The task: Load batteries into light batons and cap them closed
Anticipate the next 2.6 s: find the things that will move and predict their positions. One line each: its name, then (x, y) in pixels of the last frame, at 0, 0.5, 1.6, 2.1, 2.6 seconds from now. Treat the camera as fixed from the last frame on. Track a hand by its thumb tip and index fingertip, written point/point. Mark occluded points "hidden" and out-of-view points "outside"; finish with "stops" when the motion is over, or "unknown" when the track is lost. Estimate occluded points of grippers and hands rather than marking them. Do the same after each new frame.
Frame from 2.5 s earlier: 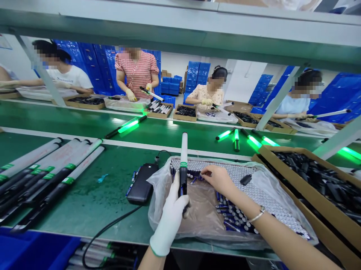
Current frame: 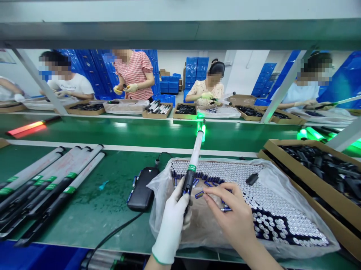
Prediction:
light baton with black handle: (191, 170) hidden hidden (229, 171) (210, 170)
blue battery: (199, 194) (189, 201) hidden hidden hidden
right hand: (208, 194)/(204, 191) (194, 199)/(189, 195) (259, 241)/(248, 225) (241, 211)/(231, 196) (237, 199)/(236, 197)

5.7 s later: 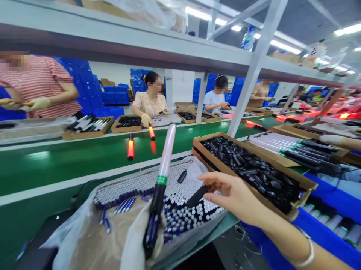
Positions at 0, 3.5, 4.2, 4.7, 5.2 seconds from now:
light baton with black handle: (161, 182) (154, 156) stops
light baton with black handle: hidden outside outside (55, 232) (63, 232)
blue battery: hidden hidden outside (90, 267) hidden
left hand: (147, 209)/(156, 208) outside (61, 252)/(89, 233) (97, 240)/(101, 223) (111, 242)/(106, 215)
right hand: (205, 195)/(197, 182) (137, 238)/(132, 238) outside outside (144, 207)/(142, 209)

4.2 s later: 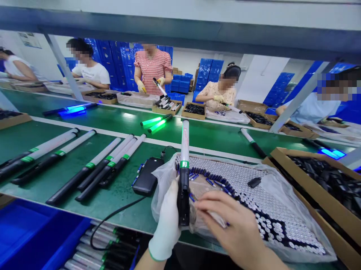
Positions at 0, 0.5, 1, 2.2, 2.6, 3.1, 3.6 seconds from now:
light baton with black handle: (184, 168) (191, 166) (194, 167) (202, 165) (199, 163) (197, 160) (192, 160)
blue battery: hidden hidden hidden hidden hidden (213, 194) (208, 205)
left hand: (178, 177)/(184, 176) (190, 183)/(187, 174) (197, 191)/(188, 171) (198, 186)/(193, 175) (198, 186)/(192, 174) (193, 179)/(192, 179) (189, 175)/(190, 188)
right hand: (203, 208)/(197, 205) (196, 209)/(195, 212) (214, 181)/(210, 182) (201, 184)/(194, 183) (223, 190)/(218, 189) (212, 191)/(205, 186) (208, 203)/(203, 195)

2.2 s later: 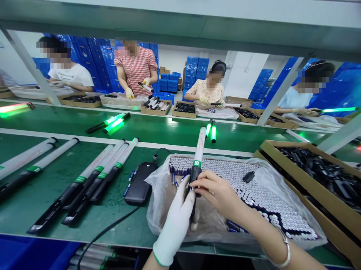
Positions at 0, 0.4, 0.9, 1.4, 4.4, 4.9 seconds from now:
light baton with black handle: (197, 167) (194, 165) (192, 163) (186, 163) hidden hidden
blue battery: hidden hidden (210, 196) (207, 209) hidden hidden
left hand: (195, 190)/(188, 178) (194, 191)/(187, 177) (189, 183)/(188, 183) (184, 179)/(187, 193) unknown
right hand: (198, 188)/(190, 188) (220, 189)/(215, 189) (209, 193)/(202, 188) (206, 207)/(201, 198) (325, 158)/(318, 154) (327, 145)/(317, 146)

